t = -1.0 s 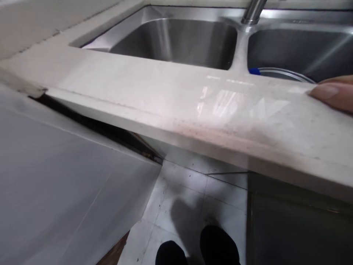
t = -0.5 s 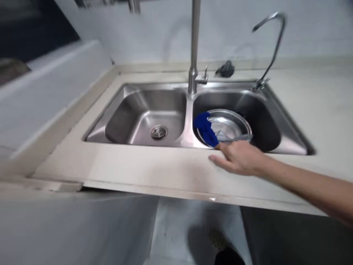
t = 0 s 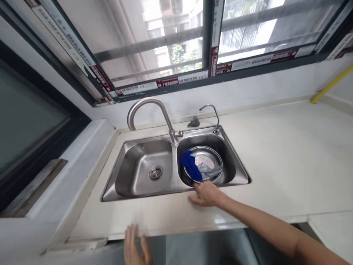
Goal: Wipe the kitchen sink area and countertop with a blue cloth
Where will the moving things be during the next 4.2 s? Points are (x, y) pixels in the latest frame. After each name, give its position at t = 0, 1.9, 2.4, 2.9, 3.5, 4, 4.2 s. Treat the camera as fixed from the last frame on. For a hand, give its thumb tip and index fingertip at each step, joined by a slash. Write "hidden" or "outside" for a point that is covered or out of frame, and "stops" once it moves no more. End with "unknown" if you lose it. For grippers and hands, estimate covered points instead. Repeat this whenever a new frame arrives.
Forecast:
blue cloth: (191, 166) hidden (197, 159) (189, 170) (192, 182) (205, 189) (211, 172)

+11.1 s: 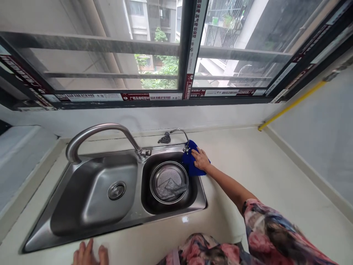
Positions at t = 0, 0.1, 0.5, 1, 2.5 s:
blue cloth: (193, 160) (194, 163) (202, 189) (197, 210) (142, 179)
right hand: (195, 162)/(190, 153) (197, 166)/(191, 158) (207, 194)/(198, 186) (197, 217)/(193, 211) (139, 176)/(137, 172)

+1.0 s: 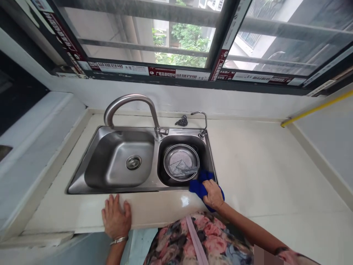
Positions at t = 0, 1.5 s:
blue cloth: (205, 188) (156, 155)
right hand: (205, 194)/(201, 189) (153, 152)/(152, 149)

